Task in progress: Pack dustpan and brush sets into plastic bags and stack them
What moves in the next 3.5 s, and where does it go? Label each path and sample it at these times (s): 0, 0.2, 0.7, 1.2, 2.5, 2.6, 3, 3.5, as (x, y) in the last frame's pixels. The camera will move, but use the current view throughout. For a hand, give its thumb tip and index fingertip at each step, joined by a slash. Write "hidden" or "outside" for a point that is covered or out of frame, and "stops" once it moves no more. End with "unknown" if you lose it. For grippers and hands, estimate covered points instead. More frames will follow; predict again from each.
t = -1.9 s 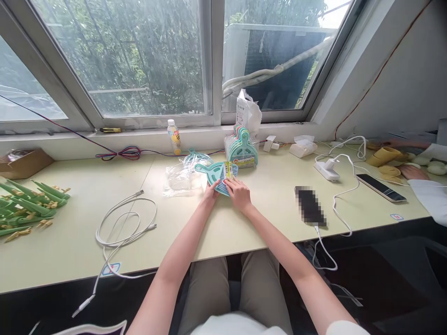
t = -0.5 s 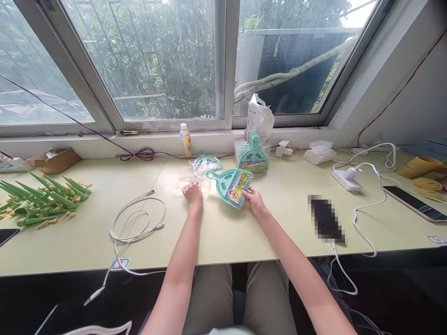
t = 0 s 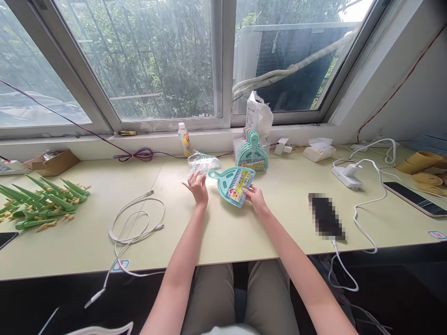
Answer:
teal dustpan and brush set with label: (235, 184) (232, 185) (237, 181) (241, 177) (245, 176) (246, 177) (240, 175) (249, 174)
clear plastic bag: (201, 167) (206, 164) (213, 162) (233, 160) (244, 165) (245, 167) (240, 172) (249, 177)
left hand: (206, 177)/(209, 175) (214, 178)/(213, 172) (219, 181)/(198, 168) (229, 180)/(232, 177) (241, 189)/(235, 181) (241, 189)/(236, 181) (236, 186)/(231, 178) (243, 186)/(246, 187)
right hand: (240, 188)/(243, 185) (239, 189)/(240, 185) (243, 186)/(245, 183) (246, 184)/(248, 182) (258, 179)/(259, 181) (259, 179)/(260, 181) (250, 181)/(252, 179) (252, 183)/(257, 181)

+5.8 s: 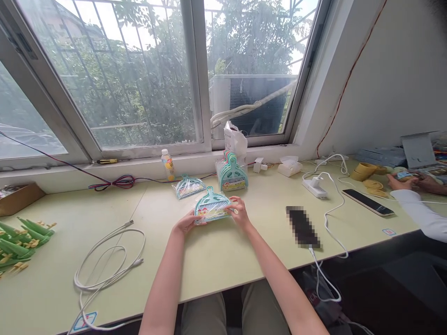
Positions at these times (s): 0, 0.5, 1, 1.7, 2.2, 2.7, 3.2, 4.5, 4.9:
teal dustpan and brush set with label: (212, 207) (217, 203) (209, 200) (186, 187) (189, 185) stops
clear plastic bag: (212, 208) (217, 205) (208, 202) (185, 188) (189, 186) stops
teal dustpan: (233, 177) (233, 177) (233, 177) (233, 177) (233, 177) (236, 179) (212, 199) (221, 196) (219, 203)
small teal hand brush: (233, 175) (233, 175) (233, 175) (233, 175) (233, 175) (236, 177) (210, 197) (219, 195) (217, 202)
yellow printed label card: (235, 185) (235, 185) (235, 185) (235, 185) (235, 185) (236, 186) (214, 211) (230, 201) (249, 201)
clear plastic bag: (233, 180) (233, 180) (233, 180) (233, 180) (233, 180) (235, 181) (213, 207) (169, 208) (170, 210)
left hand: (206, 217)/(206, 208) (207, 214)/(196, 194) (197, 205)/(185, 193) (179, 207)/(165, 201) (182, 203)/(171, 197) (188, 199)/(185, 195) (207, 198)/(208, 197) (186, 194)/(183, 192) (210, 200)/(212, 200)
right hand: (225, 208)/(224, 208) (228, 209)/(228, 203) (219, 207)/(222, 202) (197, 186)/(198, 185) (234, 169)/(236, 166) (249, 180)/(248, 180) (227, 200)/(226, 198) (232, 197)/(234, 197) (255, 197)/(251, 198)

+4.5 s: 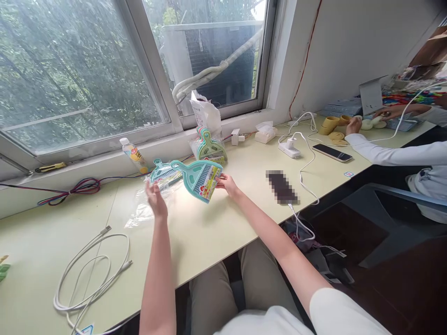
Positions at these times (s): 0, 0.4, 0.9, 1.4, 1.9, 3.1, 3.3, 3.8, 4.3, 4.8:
teal dustpan: (200, 179) (200, 186) (204, 190) (206, 194) (208, 198) (226, 201) (223, 199) (203, 185) (198, 183) (194, 184)
small teal hand brush: (198, 178) (199, 185) (203, 187) (217, 175) (241, 188) (226, 200) (223, 198) (202, 184) (198, 182) (194, 183)
yellow printed label card: (210, 182) (230, 177) (254, 170) (254, 170) (254, 170) (254, 170) (254, 170) (254, 169) (217, 233) (228, 173)
left hand: (160, 187)/(157, 184) (190, 186)/(192, 185) (192, 186)/(198, 187) unknown
right hand: (211, 177)/(214, 177) (235, 172)/(232, 173) (201, 183)/(204, 180) (209, 171)/(209, 174) (234, 182)/(238, 179) (215, 198)/(216, 197) (212, 196)/(213, 194) (234, 173)/(236, 167) (235, 259)/(219, 251) (237, 158)/(232, 157)

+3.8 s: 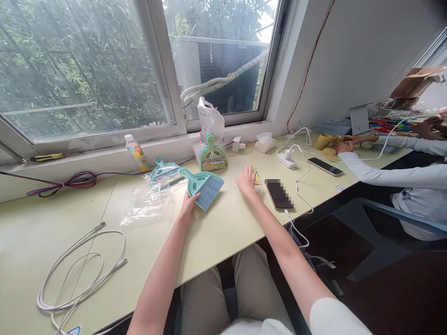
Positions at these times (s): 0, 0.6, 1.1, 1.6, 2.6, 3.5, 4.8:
teal dustpan: (204, 187) (199, 185) (195, 186) (197, 182) (198, 184) (198, 184) (191, 198)
small teal hand brush: (203, 186) (198, 184) (193, 185) (194, 181) (196, 183) (196, 183) (189, 197)
yellow printed label card: (255, 175) (217, 234) (232, 176) (200, 181) (202, 183) (202, 188) (197, 197)
left hand: (202, 192)/(196, 188) (191, 188)/(189, 187) (190, 187)/(186, 188) (191, 186)/(190, 186) (196, 191)/(189, 183) (189, 187)/(190, 186) (159, 202)/(161, 202)
right hand: (235, 178)/(237, 173) (233, 262)/(218, 253) (241, 163)/(236, 162) (193, 194)/(189, 185) (203, 185)/(207, 180) (203, 189)/(206, 184) (200, 198)/(200, 192)

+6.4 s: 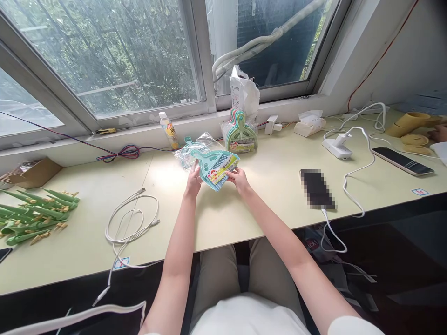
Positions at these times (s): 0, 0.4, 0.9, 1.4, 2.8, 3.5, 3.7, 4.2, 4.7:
teal dustpan: (217, 167) (219, 165) (224, 161) (226, 160) (217, 170) (222, 172) (225, 170) (226, 164) (234, 154)
small teal hand brush: (216, 166) (218, 163) (223, 159) (224, 158) (216, 168) (221, 170) (224, 168) (226, 162) (234, 152)
yellow printed label card: (222, 170) (223, 169) (228, 166) (229, 165) (218, 174) (224, 174) (227, 175) (226, 170) (233, 160)
clear plastic bag: (202, 152) (212, 153) (223, 158) (226, 160) (216, 172) (222, 173) (225, 172) (226, 166) (234, 156)
left hand: (202, 166)/(201, 159) (211, 168)/(213, 164) (220, 170)/(221, 165) (224, 171)/(221, 165) (208, 175)/(210, 170) (215, 184)/(216, 175) (217, 176)/(216, 168) (216, 171)/(202, 162) (195, 170)/(189, 158)
right hand: (224, 172)/(227, 168) (224, 170)/(228, 166) (228, 167)/(233, 164) (230, 167)/(235, 162) (232, 168)/(232, 169) (233, 171)/(234, 162) (236, 171)/(237, 169) (237, 169)/(240, 166) (244, 164)/(247, 161)

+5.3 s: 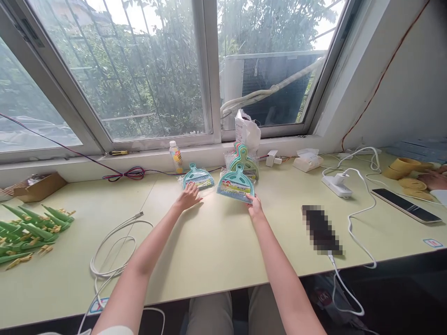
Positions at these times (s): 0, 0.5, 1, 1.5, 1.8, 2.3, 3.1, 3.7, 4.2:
teal dustpan: (236, 184) (236, 185) (220, 198) (201, 187) (196, 180) (195, 177) stops
small teal hand brush: (237, 182) (237, 183) (220, 195) (201, 185) (196, 178) (195, 176) stops
yellow printed label card: (235, 189) (235, 189) (220, 201) (199, 190) (192, 182) (192, 180) (202, 178) stops
clear plastic bag: (236, 186) (236, 187) (220, 199) (201, 189) (195, 182) (194, 178) stops
bagged green dustpan and brush set: (246, 167) (246, 167) (246, 167) (246, 167) (246, 167) (246, 167) (243, 171) (240, 187) (225, 194)
left hand: (199, 198)/(201, 191) (198, 186)/(199, 187) (197, 183)/(193, 185) (189, 182)/(188, 183) (184, 181)/(182, 175) (187, 183)/(190, 178) (198, 180)/(202, 179) (203, 185)/(204, 185) (207, 186)/(214, 189)
right hand: (245, 195)/(248, 192) (246, 195)/(248, 192) (231, 199)/(233, 195) unknown

